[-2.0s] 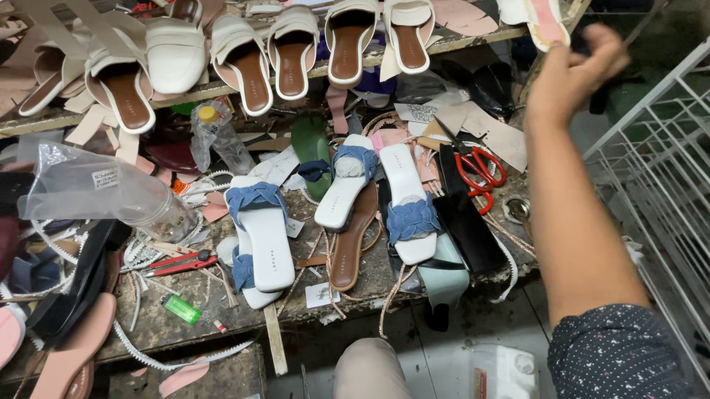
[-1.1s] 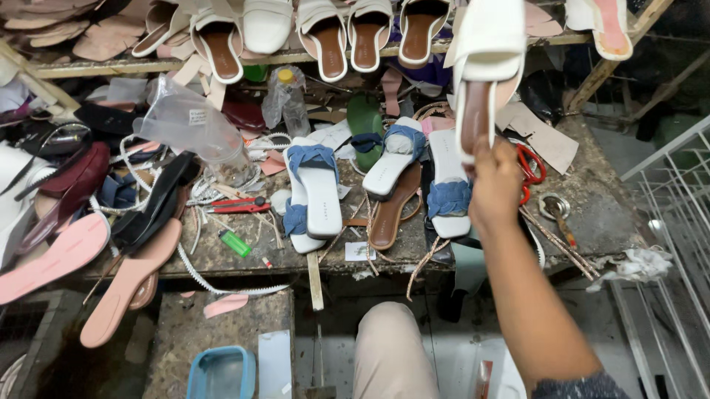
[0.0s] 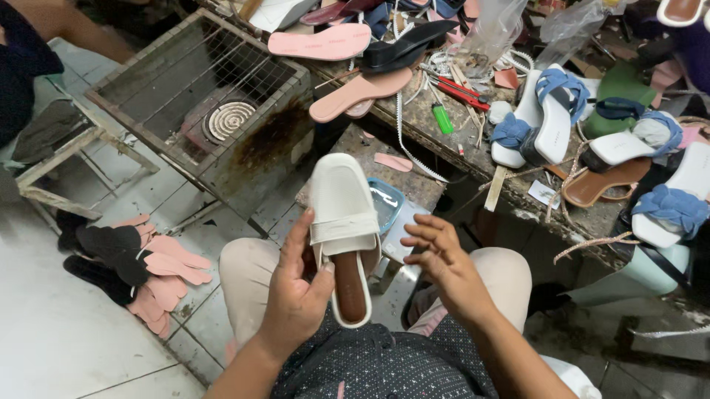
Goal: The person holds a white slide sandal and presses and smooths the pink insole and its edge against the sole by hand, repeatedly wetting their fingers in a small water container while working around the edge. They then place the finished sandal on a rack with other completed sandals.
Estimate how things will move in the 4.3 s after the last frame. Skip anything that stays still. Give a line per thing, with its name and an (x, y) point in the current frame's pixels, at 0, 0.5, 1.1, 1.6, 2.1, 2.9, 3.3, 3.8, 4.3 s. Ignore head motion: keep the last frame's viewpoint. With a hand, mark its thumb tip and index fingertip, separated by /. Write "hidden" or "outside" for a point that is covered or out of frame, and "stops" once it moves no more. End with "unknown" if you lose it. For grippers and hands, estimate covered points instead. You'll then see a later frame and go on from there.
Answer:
white slide sandal with brown insole and pink underside: (345, 235) (380, 282) (365, 281) (371, 269) (379, 275) (407, 263) (369, 258) (308, 263) (319, 253)
left hand: (330, 267)/(309, 212) (350, 288)/(348, 263) (333, 280)/(329, 286) (352, 292)/(368, 281) (352, 265)/(373, 262) (411, 326)/(417, 287) (364, 267)/(378, 266) (279, 252)/(307, 248) (292, 234)/(318, 230)
right hand: (425, 255)/(408, 231) (433, 211)/(405, 194) (387, 253)/(403, 216) (405, 235)/(408, 205) (387, 290)/(423, 219) (411, 207)/(420, 175) (410, 197)/(418, 177) (371, 246)/(378, 202) (391, 253)/(392, 218)

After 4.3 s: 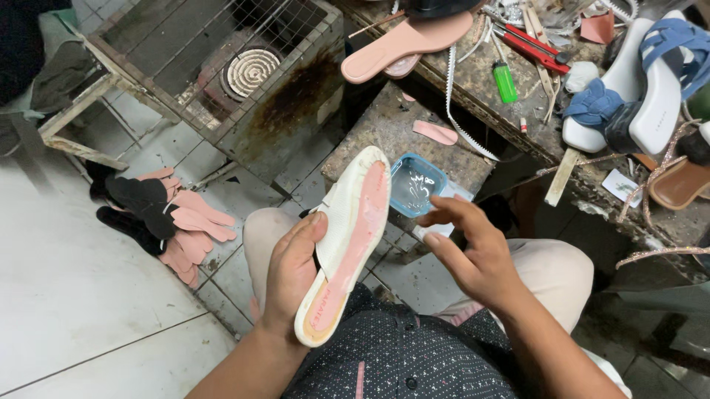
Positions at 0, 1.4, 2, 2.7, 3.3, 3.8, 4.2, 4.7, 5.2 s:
white slide sandal with brown insole and pink underside: (346, 242) (384, 230) (381, 229) (376, 227) (362, 214) (339, 194) (341, 190) (340, 196) (359, 227)
left hand: (317, 217)/(346, 212) (358, 224)/(386, 235) (359, 223)/(386, 234) (355, 220)/(377, 230) (345, 211)/(366, 221) (335, 213)/(352, 207) (341, 214)/(353, 212) (336, 214)/(350, 203) (369, 295)/(366, 202)
right hand: (425, 241)/(430, 201) (398, 327)/(422, 241) (387, 317)/(413, 249) (379, 331)/(396, 267) (380, 318)/(386, 277) (382, 311)/(393, 271) (382, 308)/(395, 274) (400, 312)/(407, 264) (405, 229)/(418, 182)

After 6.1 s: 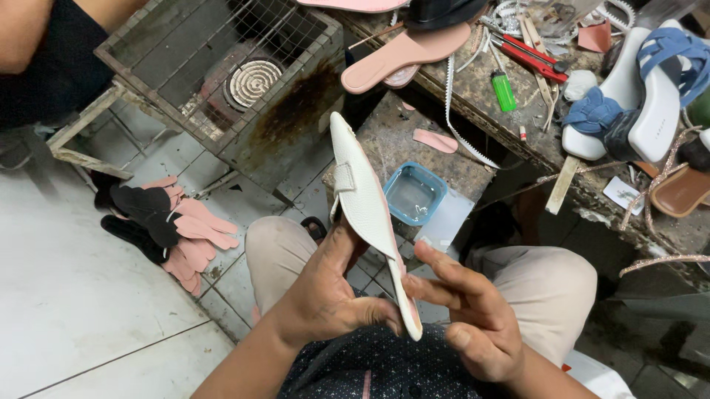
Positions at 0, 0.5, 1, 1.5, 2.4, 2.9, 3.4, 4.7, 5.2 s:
white slide sandal with brown insole and pink underside: (371, 216) (364, 211) (365, 217) (359, 219) (351, 232) (359, 214) (367, 212) (374, 219) (369, 218)
left hand: (399, 326)/(381, 208) (400, 327)/(372, 211) (399, 332)/(370, 210) (394, 324)/(365, 199) (353, 305)/(338, 197) (375, 318)/(350, 177) (392, 330)/(361, 178) (401, 343)/(364, 187) (399, 328)/(361, 179)
right hand: (453, 330)/(443, 263) (449, 329)/(443, 255) (459, 323)/(456, 262) (461, 345)/(451, 290) (403, 226)/(415, 183) (466, 275)/(443, 228) (468, 350)/(439, 254) (458, 342)/(446, 261) (462, 350)/(442, 270)

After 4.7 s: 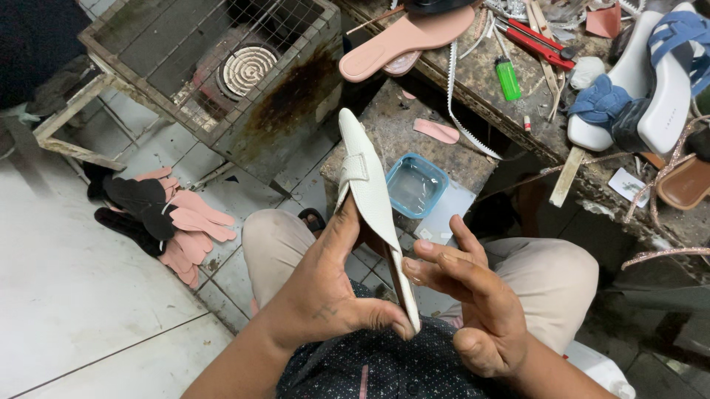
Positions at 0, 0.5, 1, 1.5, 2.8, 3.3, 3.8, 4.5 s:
white slide sandal with brown insole and pink underside: (374, 213) (369, 212) (368, 220) (374, 240) (395, 275) (394, 276) (391, 255) (332, 236)
left hand: (402, 339)/(363, 180) (401, 326)/(361, 172) (390, 303)/(365, 174) (388, 283)/(393, 210) (379, 257)/(405, 261) (371, 252)/(404, 260) (387, 256)/(402, 251) (299, 213)/(315, 222)
right hand: (460, 338)/(448, 256) (464, 346)/(444, 265) (460, 349)/(442, 271) (440, 352)/(436, 273) (429, 316)/(443, 258) (417, 323)/(424, 269) (401, 280)/(463, 250) (408, 232)/(420, 184)

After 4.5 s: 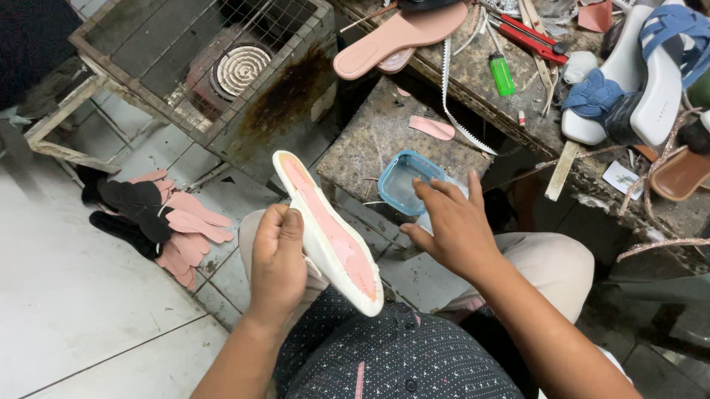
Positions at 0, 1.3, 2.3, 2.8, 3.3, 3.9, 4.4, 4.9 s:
white slide sandal with brown insole and pink underside: (330, 235) (394, 241) (383, 248) (366, 261) (362, 265) (361, 273) (366, 273) (374, 268)
left hand: (296, 212)/(312, 221) (391, 275)/(383, 264) (376, 275)/(369, 266) (371, 258)/(363, 261) (367, 254)/(363, 255) (370, 251)/(367, 250) (371, 233)/(370, 245) (380, 228)/(377, 230)
right hand: (405, 229)/(417, 181) (441, 277)/(448, 206) (437, 258)/(459, 196) (425, 249)/(447, 195) (427, 251)/(442, 200) (415, 253)/(432, 207) (428, 261)/(434, 195) (405, 272)/(428, 195)

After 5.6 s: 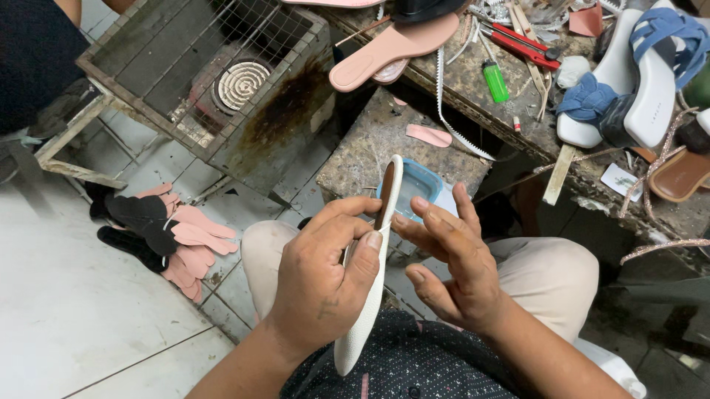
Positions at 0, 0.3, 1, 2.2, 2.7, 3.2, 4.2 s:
white slide sandal with brown insole and pink underside: (373, 272) (370, 270) (371, 256) (346, 265) (376, 265) (366, 266) (367, 279)
left hand: (377, 237)/(373, 235) (377, 243)/(373, 240) (377, 256)/(368, 253) (317, 217)/(336, 214) (363, 234)/(370, 234) (355, 232)/(365, 232) (371, 239)/(376, 243)
right hand: (410, 268)/(429, 216) (409, 254)/(436, 201) (426, 227)/(449, 166) (441, 260)/(433, 212) (411, 297)/(440, 214) (412, 326)/(419, 256) (408, 264)/(413, 227)

